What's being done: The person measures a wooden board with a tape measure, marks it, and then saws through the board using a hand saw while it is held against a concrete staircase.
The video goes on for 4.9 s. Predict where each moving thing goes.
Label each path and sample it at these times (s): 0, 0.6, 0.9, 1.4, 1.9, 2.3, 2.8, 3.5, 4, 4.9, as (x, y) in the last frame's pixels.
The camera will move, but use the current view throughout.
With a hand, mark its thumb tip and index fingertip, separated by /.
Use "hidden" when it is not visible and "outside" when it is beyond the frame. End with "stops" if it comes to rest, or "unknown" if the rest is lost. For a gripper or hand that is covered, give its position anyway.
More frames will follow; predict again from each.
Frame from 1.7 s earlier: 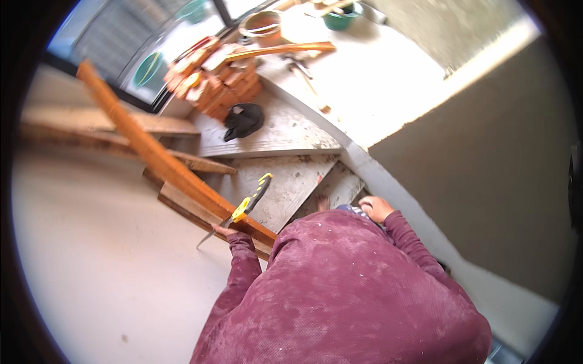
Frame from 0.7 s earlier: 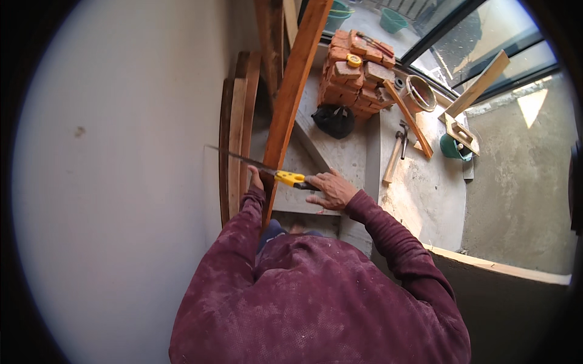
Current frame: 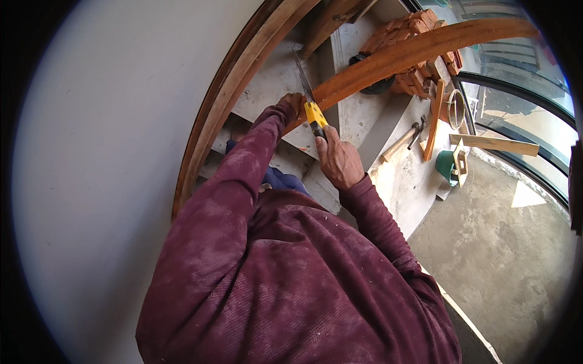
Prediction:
hand saw with yellow and black handle: (311, 106) (307, 106) (330, 166) (331, 156) (329, 161) (329, 134) (320, 117) (331, 152) (304, 92) (473, 295)
long orange-brown wooden board: (326, 94) (326, 95) (318, 101) (324, 94) (318, 91) (327, 99) (323, 104) (321, 99) (296, 93) (267, 37)
left hand: (302, 97)/(301, 102) (303, 98)/(305, 107) (299, 99)/(299, 99) (303, 96)/(303, 97) (298, 93)/(297, 95) (309, 100)/(306, 100) (304, 110)/(304, 103) (301, 105)/(300, 98) (280, 108)/(280, 106) (243, 81)/(240, 82)
right hand: (321, 142)/(327, 133) (313, 138)/(321, 135) (341, 219)/(348, 202) (338, 205)/(345, 187) (339, 210)/(346, 195) (333, 177)/(339, 172) (325, 153)/(333, 152) (336, 197)/(344, 183) (292, 116)/(301, 116) outside/(444, 317)

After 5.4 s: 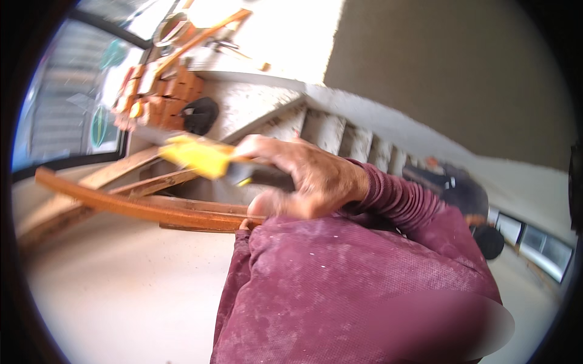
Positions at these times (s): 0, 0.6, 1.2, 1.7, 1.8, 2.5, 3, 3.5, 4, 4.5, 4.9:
hand saw with yellow and black handle: (187, 151) (281, 166) (287, 159) (284, 162) (278, 165) (277, 171) (276, 171) (265, 181) (275, 172) (281, 168) (277, 176)
long orange-brown wooden board: (210, 221) (216, 210) (216, 194) (216, 194) (210, 200) (211, 210) (218, 202) (212, 212) (217, 209) (220, 204) (223, 197)
left hand: (251, 217)/(253, 217) (257, 210)/(256, 212) (260, 198)/(261, 200) (266, 201)/(265, 202) (262, 205)/(262, 204) (256, 212)/(259, 214) (260, 209)/(260, 209) (251, 214)/(254, 216) (253, 212)/(256, 215) (257, 209)/(257, 212) (259, 203)/(261, 204)
right hand: (264, 211)/(236, 158) (295, 171)/(291, 164) (301, 163)/(298, 161) (292, 166)/(290, 163) (291, 168)/(287, 167) (283, 177)/(283, 175) (287, 175)/(286, 172) (281, 186)/(278, 183) (292, 179)/(289, 177) (300, 174)/(296, 171) (288, 182)/(286, 178)

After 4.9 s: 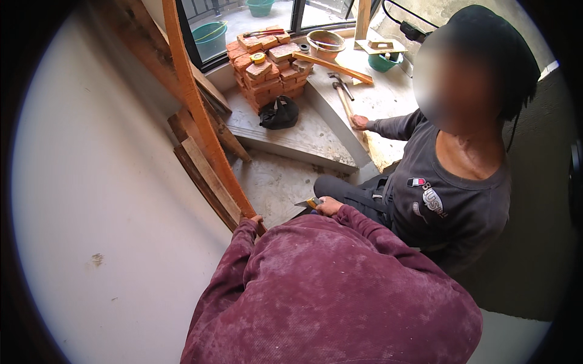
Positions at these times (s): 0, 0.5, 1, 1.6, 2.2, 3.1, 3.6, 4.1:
hand saw with yellow and black handle: (311, 203) (310, 206) (308, 206) (315, 205) (323, 207) (346, 188) (353, 180) (349, 175)
long orange-brown wooden board: (232, 187) (236, 185) (233, 182) (240, 185) (256, 178) (264, 167) (268, 158) (281, 170)
left hand: (257, 217)/(255, 220) (264, 218)/(258, 221) (267, 216)/(257, 216) (267, 214)/(258, 214) (275, 206)/(264, 200) (279, 191)/(268, 187) (283, 180)/(273, 178) (294, 197)/(284, 195)
right hand: (316, 214)/(315, 210) (316, 212)/(317, 209) (316, 211)/(316, 206) (321, 212)/(322, 208) (338, 219)/(338, 213) (361, 198)/(364, 197) (370, 190)/(371, 192) (368, 182)/(368, 182)

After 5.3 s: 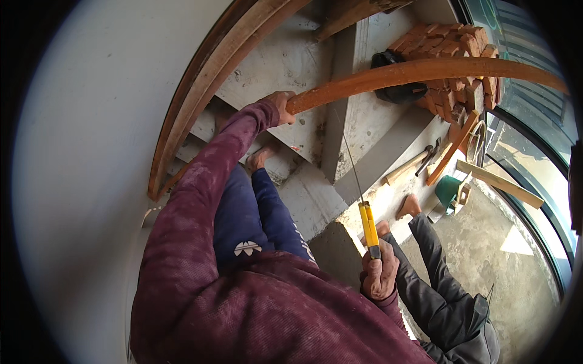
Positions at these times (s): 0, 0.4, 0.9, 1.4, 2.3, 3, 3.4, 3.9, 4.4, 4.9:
hand saw with yellow and black handle: (363, 204) (439, 260) (423, 254) (427, 191) (414, 129) (405, 275) (403, 251) (395, 271) (397, 270) (379, 190)
long orange-brown wooden board: (323, 94) (401, 83) (392, 76) (401, 86) (398, 89) (376, 82) (373, 80) (372, 96) (371, 92) (362, 89)
left hand: (292, 119)/(293, 102) (363, 117)/(363, 98) (359, 104)/(355, 88) (366, 111)/(363, 91) (365, 118)/(364, 98) (344, 108)/(343, 90) (345, 105)/(343, 87) (344, 120)/(343, 98) (340, 113)/(338, 95) (338, 118)/(336, 99)
right hand: (373, 260)/(369, 243) (425, 324)/(433, 295) (415, 311)/(423, 293) (424, 262)/(428, 254) (421, 196)/(424, 194) (398, 318)/(402, 303) (401, 293)/(404, 285) (393, 313)/(398, 300) (394, 308)/(396, 293) (382, 246)/(389, 238)

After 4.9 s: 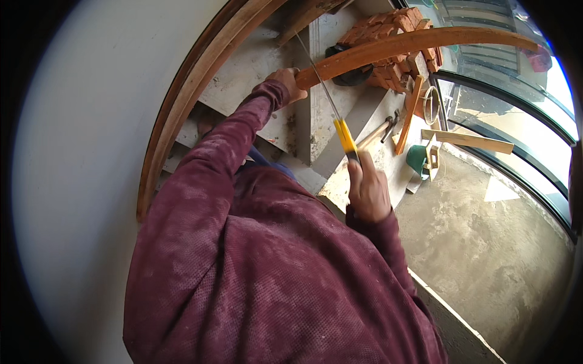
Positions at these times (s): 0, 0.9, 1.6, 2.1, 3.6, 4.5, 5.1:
hand saw with yellow and black handle: (339, 121) (348, 122) (336, 89) (357, 143) (308, 79) (329, 83) (323, 73)
long orange-brown wooden board: (321, 72) (321, 74) (332, 79) (321, 79) (314, 72) (327, 73) (326, 66)
left hand: (305, 95)/(303, 82) (307, 95)/(305, 83) (313, 100)/(311, 87) (306, 102)/(304, 89) (307, 82)/(294, 80) (323, 67)/(310, 76) (320, 62)/(307, 73)
right hand: (352, 162)/(357, 160) (364, 163)/(365, 158) (344, 123)/(350, 123) (363, 181)/(366, 178) (322, 122)/(328, 115) (343, 122)/(344, 105) (338, 112)/(343, 107)

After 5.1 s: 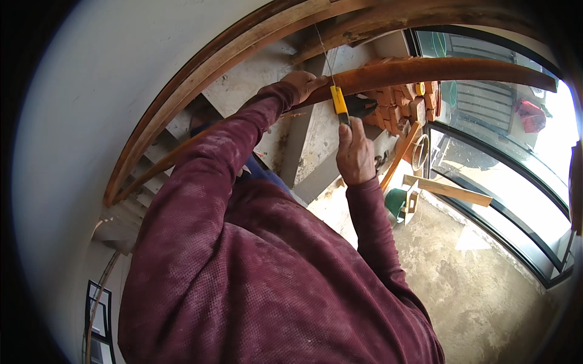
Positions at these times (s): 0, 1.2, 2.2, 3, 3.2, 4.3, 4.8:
hand saw with yellow and black handle: (335, 88) (355, 168) (350, 144) (343, 136) (333, 113) (341, 141) (338, 106)
long orange-brown wooden board: (332, 86) (326, 82) (324, 82) (322, 85) (321, 88) (322, 88) (326, 88)
right hand: (342, 128)/(347, 125) (362, 215)/(364, 204) (359, 188)/(363, 179) (349, 174)/(354, 167) (342, 161)/(349, 155) (341, 184)/(351, 175) (341, 158)/(347, 157)

